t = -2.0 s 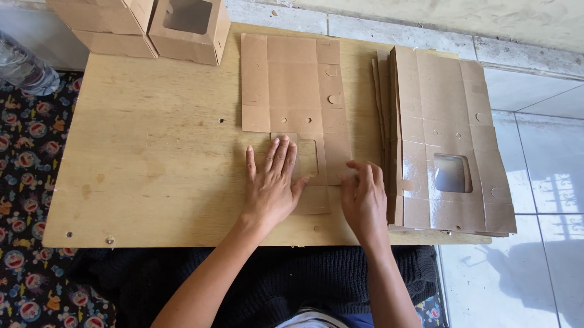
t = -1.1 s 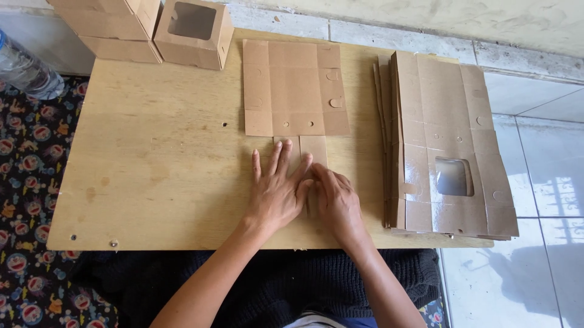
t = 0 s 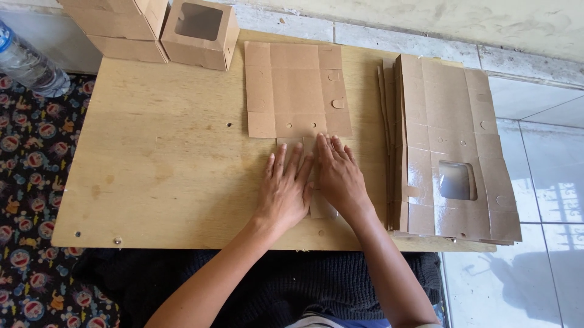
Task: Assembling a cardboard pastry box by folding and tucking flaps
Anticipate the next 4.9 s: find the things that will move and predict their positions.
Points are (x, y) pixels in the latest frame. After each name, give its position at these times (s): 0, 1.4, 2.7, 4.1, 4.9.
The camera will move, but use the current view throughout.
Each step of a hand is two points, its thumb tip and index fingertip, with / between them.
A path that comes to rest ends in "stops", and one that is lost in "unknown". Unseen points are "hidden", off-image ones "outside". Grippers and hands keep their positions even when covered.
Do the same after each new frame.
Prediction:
left hand: (310, 185)/(311, 155) (280, 171)/(296, 138) (299, 141)/(297, 120) (312, 151)/(301, 127) (316, 150)/(312, 128)
right hand: (323, 163)/(320, 135) (287, 194)/(296, 158) (286, 200)/(295, 164) (353, 118)/(361, 101) (325, 143)/(325, 123)

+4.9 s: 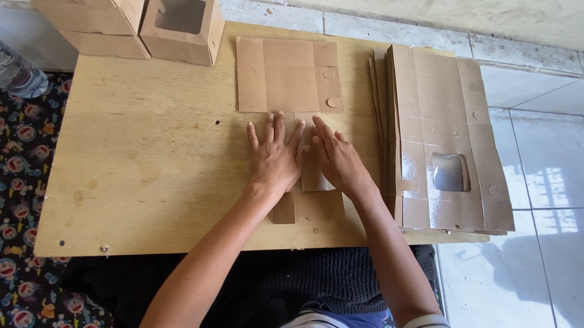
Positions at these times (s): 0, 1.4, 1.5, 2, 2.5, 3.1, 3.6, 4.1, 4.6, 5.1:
left hand: (307, 146)/(302, 124) (296, 144)/(291, 121) (284, 147)/(283, 115) (240, 106)/(224, 80) (267, 78)/(271, 70) (285, 108)/(285, 85) (288, 110)/(283, 85) (292, 110)/(287, 88) (291, 110)/(287, 89) (291, 111)/(298, 93)
right hand: (316, 139)/(315, 119) (311, 143)/(298, 121) (312, 144)/(291, 126) (302, 151)/(285, 135) (299, 151)/(286, 135) (303, 151)/(288, 141) (314, 132)/(302, 119) (345, 92)/(352, 78) (318, 90)/(317, 83) (319, 96)/(307, 88)

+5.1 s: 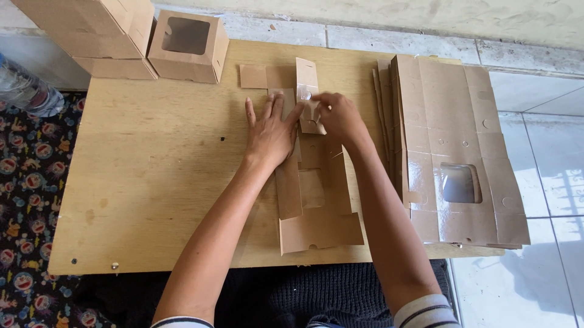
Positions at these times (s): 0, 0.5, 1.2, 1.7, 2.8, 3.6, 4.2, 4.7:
left hand: (294, 125)/(300, 107) (293, 128)/(300, 108) (303, 118)/(302, 90) (307, 121)/(306, 93) (306, 123)/(303, 95) (270, 97)/(243, 65) (291, 95)/(295, 72) (298, 103)/(297, 83)
right hand: (321, 110)/(309, 102) (317, 83)/(297, 68) (314, 105)/(305, 81) (314, 98)/(312, 73) (315, 147)/(316, 90) (305, 145)/(292, 94) (304, 146)/(297, 87) (302, 146)/(307, 80)

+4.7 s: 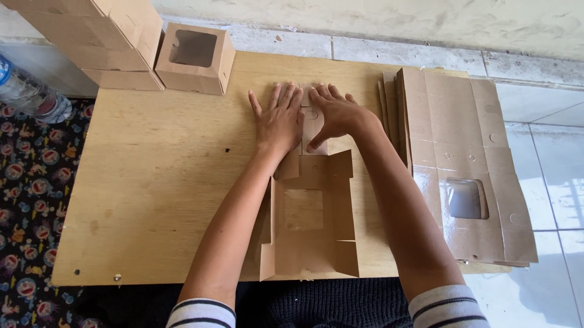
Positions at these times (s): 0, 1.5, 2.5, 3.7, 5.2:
brown cardboard pastry box blank with window: (303, 167) (308, 151) (269, 196) (314, 151) (317, 144)
left hand: (301, 112)/(300, 92) (280, 83)/(270, 69) (243, 221)/(232, 242) (287, 197)/(269, 170) (283, 199)/(283, 175)
right hand: (305, 155)/(311, 89) (314, 133)/(310, 88) (253, 147)/(244, 151) (298, 249)/(302, 230) (320, 205)/(327, 180)

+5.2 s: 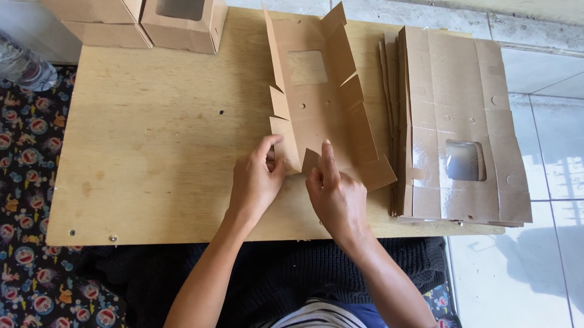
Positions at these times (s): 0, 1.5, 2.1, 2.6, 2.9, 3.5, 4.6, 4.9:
brown cardboard pastry box blank with window: (317, 106) (320, 104) (322, 108) (323, 108) (324, 109) (330, 111) (327, 111) (322, 110)
left hand: (282, 164)/(281, 140) (288, 161)/(296, 157) (285, 161)/(292, 159) (287, 163)/(294, 161) (291, 165)/(297, 165) (293, 166)/(300, 165) (298, 168)/(305, 168) (297, 169)/(305, 168)
right hand: (320, 169)/(326, 143) (377, 146)/(365, 137) (383, 153)/(370, 132) (386, 166)/(365, 128) (383, 160)/(368, 129) (382, 160)/(375, 152) (387, 152)/(385, 151) (392, 162)/(379, 138)

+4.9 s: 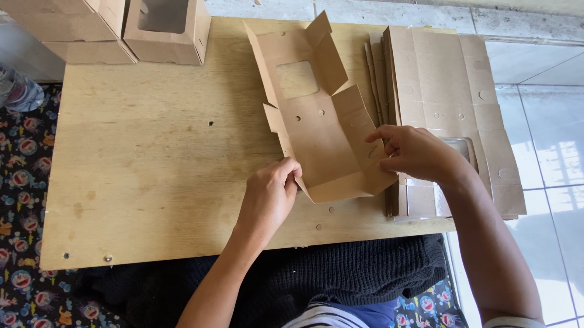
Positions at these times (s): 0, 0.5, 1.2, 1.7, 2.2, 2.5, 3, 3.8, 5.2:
brown cardboard pastry box blank with window: (312, 117) (324, 118) (312, 112) (305, 109) (291, 105) (289, 101) (291, 103) (290, 100) (295, 106)
left hand: (291, 177)/(298, 176) (294, 179)/(303, 176) (284, 174)/(290, 168) (287, 173)/(294, 167) (289, 174)/(281, 147) (287, 172)/(278, 147) (292, 169)/(274, 144) (294, 165)/(279, 138) (295, 163)/(294, 167)
right hand: (385, 164)/(371, 141) (376, 160)/(362, 133) (362, 143)/(362, 134) (301, 190)/(310, 173) (303, 168)/(304, 170) (311, 164)/(314, 168) (312, 165)/(313, 168) (308, 172)/(309, 160) (319, 167)/(314, 173)

